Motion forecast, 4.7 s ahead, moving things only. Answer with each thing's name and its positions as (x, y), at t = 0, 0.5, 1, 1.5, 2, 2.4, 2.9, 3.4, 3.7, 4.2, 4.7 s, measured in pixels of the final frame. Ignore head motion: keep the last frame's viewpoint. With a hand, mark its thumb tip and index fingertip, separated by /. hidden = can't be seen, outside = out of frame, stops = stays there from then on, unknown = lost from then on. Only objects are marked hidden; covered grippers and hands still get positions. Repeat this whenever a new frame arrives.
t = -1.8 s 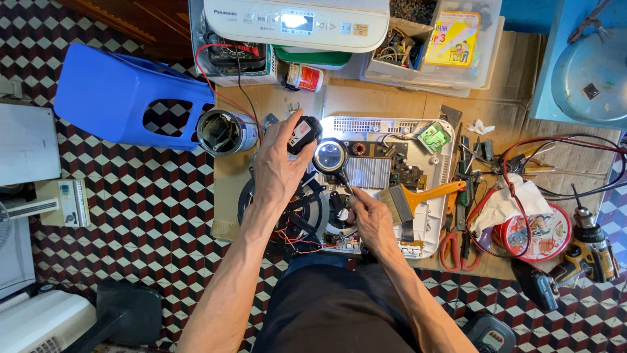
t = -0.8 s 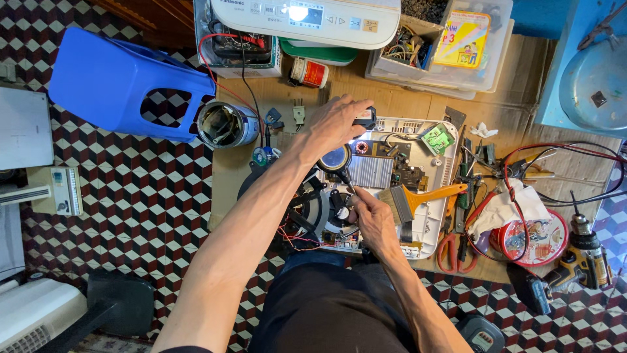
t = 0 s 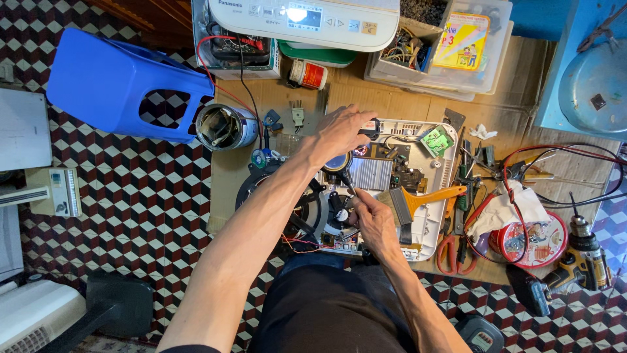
black headlamp flashlight: (369, 127) (366, 132) (366, 130) (311, 112) (296, 153) (305, 163) (303, 171) (295, 175) (293, 174) (294, 174) (295, 179)
magnifying glass with stand: (336, 159) (336, 162) (337, 161) (386, 154) (362, 152) (352, 154) (345, 157) (330, 160) (328, 159) (354, 137) (335, 170)
left hand: (364, 143)/(374, 114) (366, 147)/(371, 118) (366, 145)/(369, 114) (319, 120)/(299, 99) (300, 154)/(283, 144) (312, 170)/(291, 160) (310, 178)/(288, 168) (303, 180)/(284, 172) (301, 179)/(283, 173) (300, 180)/(281, 173) (301, 185)/(284, 179)
right hand: (357, 200)/(353, 190) (357, 203)/(353, 193) (359, 204)/(355, 193) (387, 205)/(379, 194) (360, 204)/(356, 193) (351, 205)/(344, 196) (345, 207)/(339, 197) (335, 209)/(328, 200) (334, 211)/(327, 200) (388, 192)/(379, 185) (388, 190)/(380, 176)

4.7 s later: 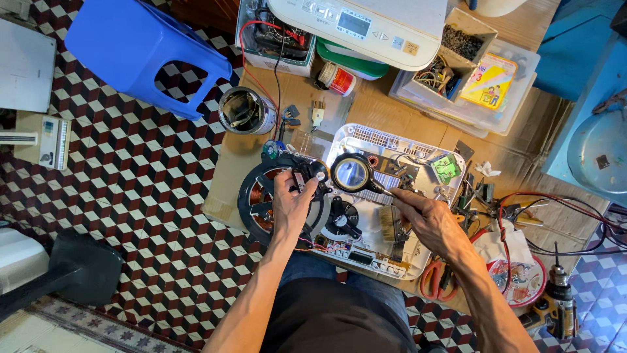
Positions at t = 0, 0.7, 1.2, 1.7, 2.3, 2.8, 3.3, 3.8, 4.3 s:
black headlamp flashlight: (309, 175) (318, 168) (327, 157) (326, 151) (326, 143) (377, 151) (374, 169) (417, 173) (401, 181)
magnifying glass with stand: (351, 174) (413, 155) (421, 159) (417, 161) (411, 158) (512, 202) outside outside outside
left hand: (314, 181)/(297, 172) (325, 173)/(306, 165) (339, 163)/(317, 150) (336, 156)/(316, 145) (338, 148)/(316, 136) (384, 161)/(366, 138) (381, 178)/(366, 151) (423, 182)/(400, 160) (410, 189)/(382, 169)
right hand: (399, 203)/(392, 189) (436, 211)/(432, 196) (433, 213)/(429, 201) (431, 214)/(426, 202) (427, 212)/(423, 200) (492, 256)/(478, 252) outside outside outside

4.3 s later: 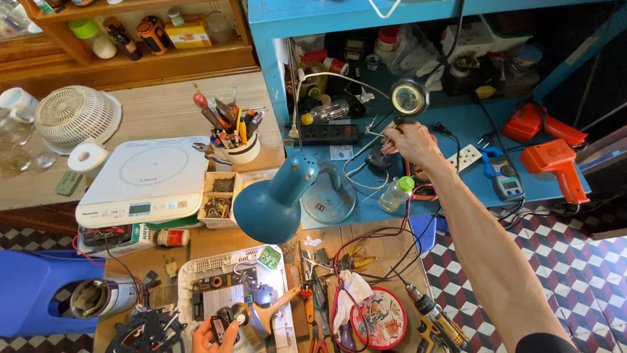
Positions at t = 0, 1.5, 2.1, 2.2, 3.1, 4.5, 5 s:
black headlamp flashlight: (228, 321) outside outside outside outside outside (134, 334)
clear bottle with green cap: (396, 194) (263, 309) (217, 319) (215, 318) (209, 318) (373, 210) hidden
left hand: (234, 324)/(210, 319) outside outside outside outside outside (141, 338)/(128, 329)
right hand: (391, 134)/(389, 143) (264, 330)/(273, 301) (218, 336)/(237, 311) (214, 336)/(234, 313) (209, 338)/(223, 305) (375, 251)/(394, 228) outside

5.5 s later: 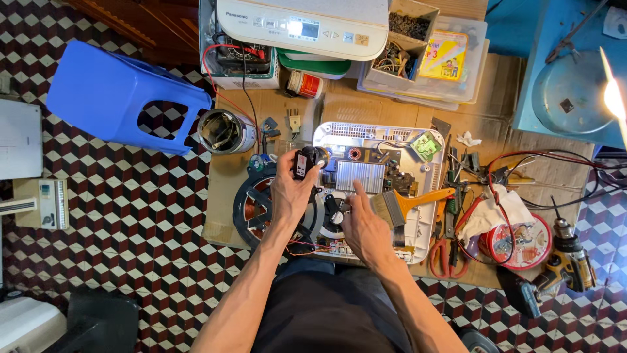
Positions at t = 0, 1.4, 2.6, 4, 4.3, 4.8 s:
black headlamp flashlight: (309, 161) (315, 141) (333, 135) (370, 161) (378, 165) (396, 197)
orange-handled paintbrush: (407, 204) (407, 204) (407, 204) (422, 204) (463, 217) (472, 209)
left hand: (318, 169)/(298, 156) (325, 146)/(305, 133) (344, 142)/(324, 125) (380, 171)/(362, 150) (388, 174)/(369, 151) (400, 209)/(383, 181)
right hand: (347, 216)/(352, 198) (348, 192)/(351, 179) (368, 202)/(371, 190) (441, 195)/(431, 207) (491, 224)/(483, 221) (500, 205)/(484, 210)

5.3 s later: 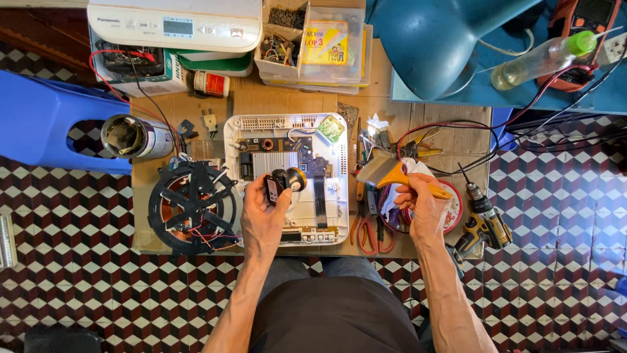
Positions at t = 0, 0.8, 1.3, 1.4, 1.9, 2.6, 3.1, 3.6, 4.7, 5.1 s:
black headlamp flashlight: (283, 183) (275, 175) (262, 180) (262, 179) (269, 177) (271, 179) (269, 178) stops
orange-handled paintbrush: (396, 176) (356, 172) (312, 145) (299, 143) (301, 142) (307, 146) (303, 148) (300, 152) (314, 161) (328, 150)
left hand: (288, 194)/(270, 176) (285, 181)/(264, 170) (271, 185)/(253, 176) (270, 183)/(253, 173) (278, 181)/(261, 171) (279, 182)/(263, 173) (277, 182)/(261, 172) (277, 183)/(262, 174) (274, 182)/(258, 173) (273, 185)/(256, 176)
right hand: (416, 180)/(412, 179) (360, 182)/(361, 175) (309, 149)/(321, 161) (298, 142)/(307, 143) (301, 147)/(305, 143) (308, 150)/(313, 151) (303, 153)/(308, 151) (301, 156)/(311, 160) (309, 158)/(317, 163) (327, 155)/(337, 164)

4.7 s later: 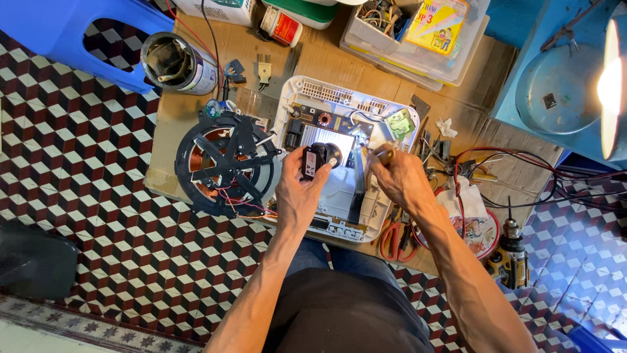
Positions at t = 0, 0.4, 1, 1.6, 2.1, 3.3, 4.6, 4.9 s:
black headlamp flashlight: (319, 160) (317, 163) (322, 167) (330, 172) (331, 172) (337, 167) (323, 168) (319, 178)
orange-handled paintbrush: (373, 154) (391, 146) (410, 153) (421, 153) (445, 164) (474, 113) (485, 175) (485, 175)
left hand: (328, 167)/(308, 149) (325, 170)/(306, 153) (331, 176)/(311, 158) (337, 181)/(317, 160) (339, 180)/(318, 160) (344, 178)/(326, 156) (336, 179)/(311, 160) (337, 186)/(315, 165)
right hand: (372, 150)/(374, 156) (389, 151)/(393, 162) (408, 153)/(406, 156) (402, 148)/(404, 143) (423, 162)/(425, 153) (431, 116)/(438, 117) unknown

